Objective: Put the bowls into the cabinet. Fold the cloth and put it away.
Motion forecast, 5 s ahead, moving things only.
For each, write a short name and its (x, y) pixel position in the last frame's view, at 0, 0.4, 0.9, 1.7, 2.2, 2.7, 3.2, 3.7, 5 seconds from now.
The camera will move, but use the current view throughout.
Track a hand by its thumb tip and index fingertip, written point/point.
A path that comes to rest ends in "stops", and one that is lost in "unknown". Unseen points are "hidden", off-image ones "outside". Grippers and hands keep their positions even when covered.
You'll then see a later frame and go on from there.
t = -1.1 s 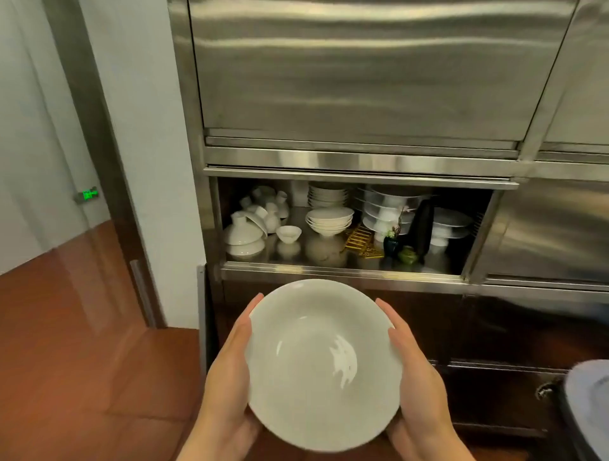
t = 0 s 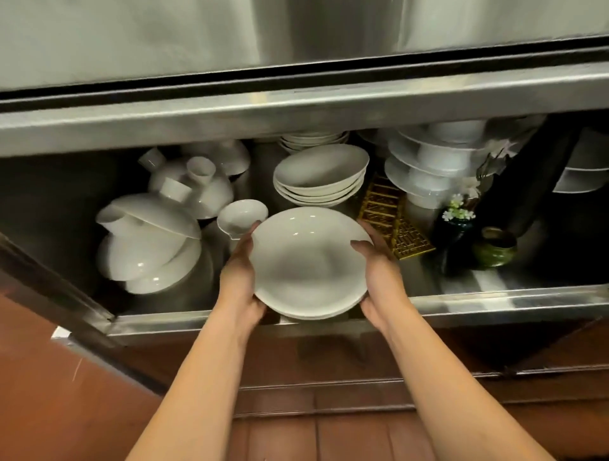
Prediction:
stack of white bowls: (309, 262) (310, 248) (322, 273) hidden hidden hidden hidden hidden hidden
left hand: (260, 230)/(271, 232) (261, 217)/(264, 215) outside unknown
right hand: (352, 244)/(355, 219) (354, 220)/(357, 204) (204, 298)/(172, 257) unknown

